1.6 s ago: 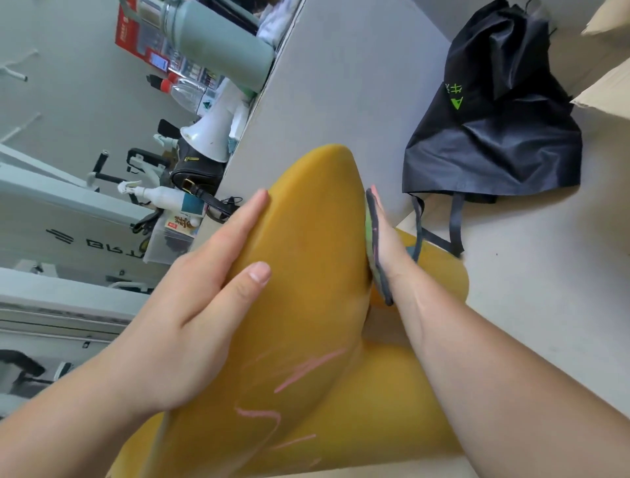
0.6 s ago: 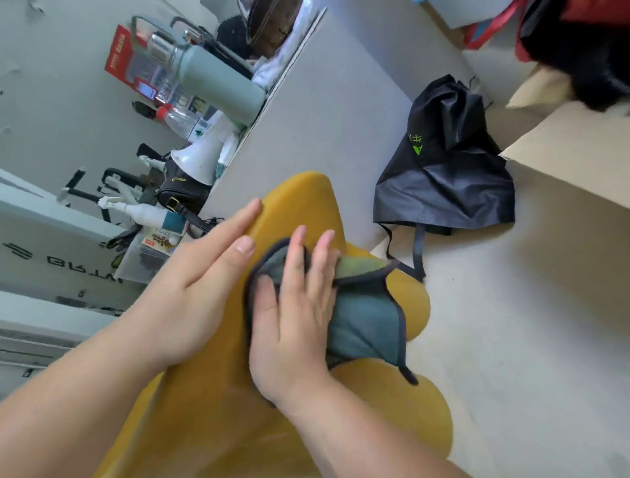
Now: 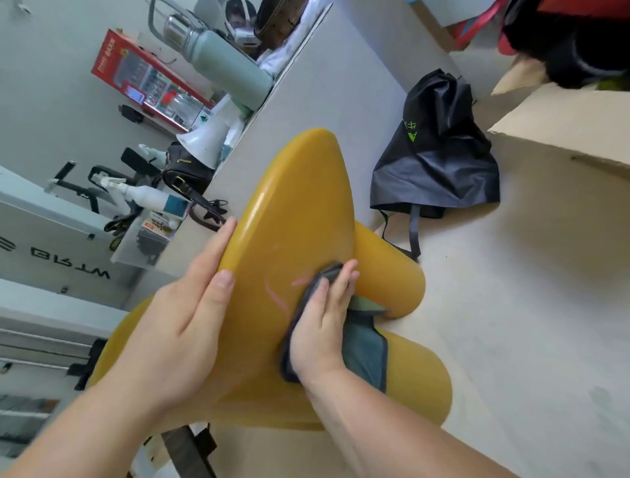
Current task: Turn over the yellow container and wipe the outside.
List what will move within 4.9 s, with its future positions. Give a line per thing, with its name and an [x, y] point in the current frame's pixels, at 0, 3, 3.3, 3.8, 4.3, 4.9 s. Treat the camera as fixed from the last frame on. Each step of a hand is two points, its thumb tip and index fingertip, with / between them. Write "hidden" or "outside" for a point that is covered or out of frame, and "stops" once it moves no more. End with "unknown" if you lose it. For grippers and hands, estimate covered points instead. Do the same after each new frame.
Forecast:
yellow plastic chair-shaped container: [276, 306] [288, 298] [310, 263] [341, 203] [333, 215] [241, 332]
green and grey cleaning cloth: [349, 335] [351, 214] [348, 290] [375, 224] [371, 179] [332, 299]
left hand: [225, 262]/[235, 209] [255, 220]/[266, 196] [293, 153]/[281, 120] [315, 165]/[294, 111] [302, 163]/[289, 122] [247, 168]/[267, 153]
right hand: [325, 268]/[355, 249] [327, 174]/[341, 156] [345, 241]/[356, 234] [349, 186]/[348, 185] [341, 153]/[344, 139] [268, 276]/[311, 231]

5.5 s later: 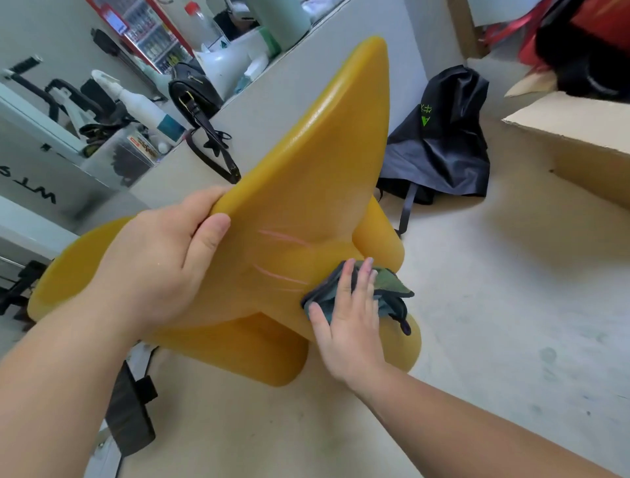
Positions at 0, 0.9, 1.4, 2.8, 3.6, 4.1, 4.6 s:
yellow plastic chair-shaped container: [271, 251] [342, 203] [326, 205] [309, 208] [320, 218] [318, 214] [334, 212]
green and grey cleaning cloth: [369, 294] [446, 216] [441, 164] [409, 175] [446, 215] [446, 229] [462, 253]
left hand: [223, 211]/[238, 192] [385, 50]/[390, 95] [332, 71]/[368, 79] [331, 85]/[366, 83] [324, 83]/[356, 88] [324, 86]/[355, 89] [318, 79]/[339, 81]
right hand: [314, 299]/[357, 258] [409, 201]/[429, 172] [395, 124]/[416, 98] [307, 211]/[359, 147] [371, 202]/[407, 159] [402, 219]/[434, 195] [431, 209]/[429, 187]

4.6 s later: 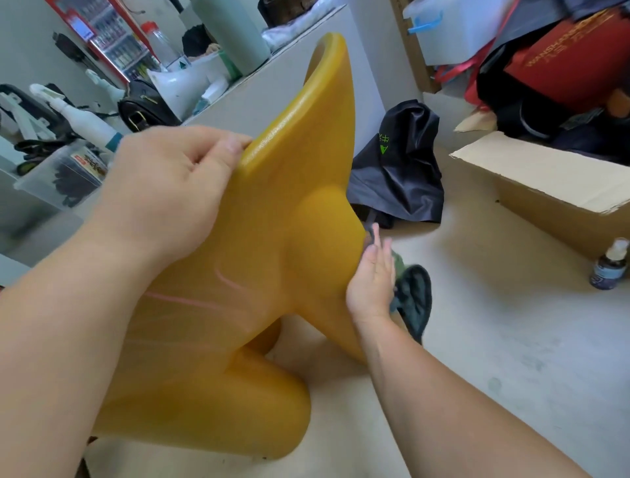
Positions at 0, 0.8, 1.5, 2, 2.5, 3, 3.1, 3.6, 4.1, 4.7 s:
yellow plastic chair-shaped container: [256, 266] [304, 245] [296, 261] [211, 309] [202, 296] [108, 362] [92, 368] [126, 349] [152, 332] [153, 344]
green and grey cleaning cloth: [407, 291] [421, 316] [395, 299] [383, 333] [371, 322] [224, 351] [175, 355] [262, 332] [250, 333] [283, 361]
left hand: [232, 132]/[260, 132] [291, 163]/[286, 104] [282, 165]/[286, 103] [151, 260]/[166, 192] [124, 270]/[160, 216] [84, 303]/[117, 240] [79, 309]/[118, 249] [79, 314]/[116, 254] [92, 307]/[131, 250] [85, 308]/[125, 253]
right hand: [377, 246]/[376, 223] [392, 290]/[392, 272] [347, 262]/[368, 251] [324, 300]/[375, 288] [327, 290]/[362, 279] [155, 339]/[236, 281] [184, 327]/[186, 292] [197, 323]/[260, 275] [82, 348]/[193, 250] [228, 325]/[255, 254]

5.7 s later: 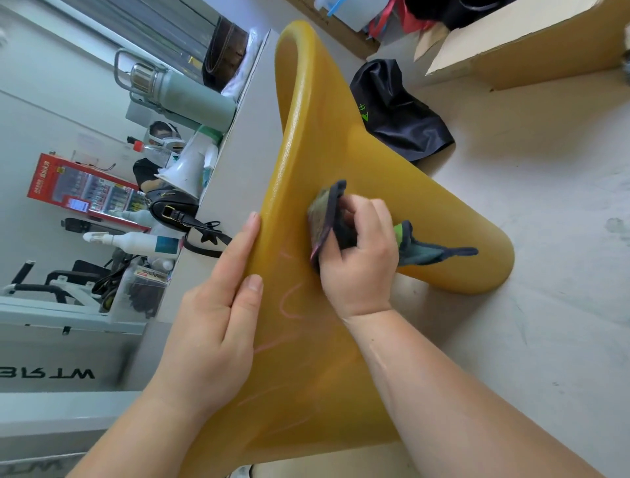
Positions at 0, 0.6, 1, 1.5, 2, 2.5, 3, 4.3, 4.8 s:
yellow plastic chair-shaped container: [305, 271] [322, 245] [318, 248] [321, 291] [319, 254] [311, 264] [314, 279] [315, 315] [328, 264]
green and grey cleaning cloth: [354, 235] [352, 269] [354, 269] [367, 221] [350, 319] [366, 264] [377, 205] [383, 217] [364, 347]
left hand: [255, 279]/[261, 217] [255, 279]/[258, 219] [255, 277]/[256, 215] [256, 278]/[253, 212] [254, 279]/[256, 216] [246, 270]/[255, 216] [244, 271]/[257, 216] [240, 255]/[255, 212] [270, 178]/[277, 143]
right hand: [328, 211]/[338, 205] [309, 263]/[340, 254] [301, 275]/[342, 217] [294, 248]/[329, 187] [284, 368]/[326, 290] [279, 288]/[327, 220] [316, 171]/[357, 126] [281, 204]/[317, 141] [316, 340]/[359, 288]

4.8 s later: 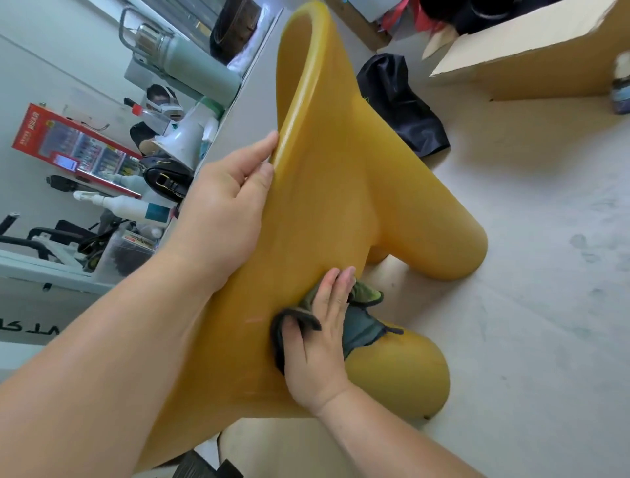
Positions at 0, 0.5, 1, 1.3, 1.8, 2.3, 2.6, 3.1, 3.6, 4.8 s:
yellow plastic chair-shaped container: [310, 241] [289, 264] [315, 243] [293, 250] [296, 268] [292, 278] [291, 287] [285, 282] [284, 278] [220, 287]
green and grey cleaning cloth: [335, 320] [354, 223] [339, 311] [339, 293] [379, 374] [350, 350] [377, 354] [376, 288] [379, 256] [301, 357]
left hand: [265, 156]/[276, 124] [242, 168]/[274, 138] [237, 213]/[239, 179] [201, 294]/[237, 273] [214, 301]/[240, 280] [209, 304]/[237, 278] [208, 303]/[235, 273] [207, 301]/[236, 269] [205, 300]/[234, 269] [206, 301]/[210, 248]
right hand: [292, 309]/[337, 269] [310, 165]/[362, 143] [270, 282]/[345, 245] [272, 274]/[333, 226] [328, 369]/[375, 327] [262, 358]/[330, 300] [339, 299]/[363, 300] [356, 232]/[370, 232] [330, 226]/[362, 189] [247, 349]/[305, 302]

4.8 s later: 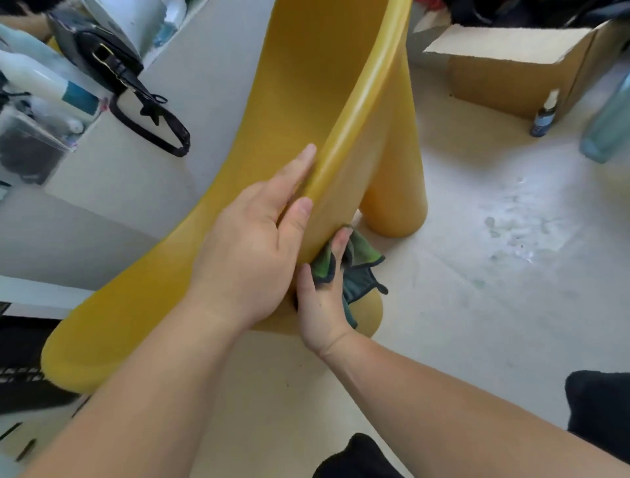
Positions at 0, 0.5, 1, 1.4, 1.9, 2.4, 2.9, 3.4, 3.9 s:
yellow plastic chair-shaped container: [315, 187] [310, 221] [290, 316] [288, 314] [299, 302] [297, 316] [298, 308] [281, 307] [278, 296]
green and grey cleaning cloth: [349, 268] [351, 279] [332, 342] [352, 288] [325, 295] [328, 312] [359, 314] [366, 229] [305, 303]
left hand: [302, 197]/[307, 145] [294, 209]/[310, 164] [236, 319]/[258, 287] [193, 352]/[209, 306] [197, 348]/[211, 306] [194, 348]/[209, 311] [195, 346]/[204, 302] [195, 343]/[202, 296] [187, 342]/[197, 294]
right hand: [298, 257]/[352, 223] [319, 261]/[347, 231] [288, 352]/[311, 283] [318, 288]/[338, 235] [265, 297]/[314, 237] [286, 309]/[326, 257] [343, 303]/[366, 280] [302, 221]/[363, 164] [236, 304]/[297, 243]

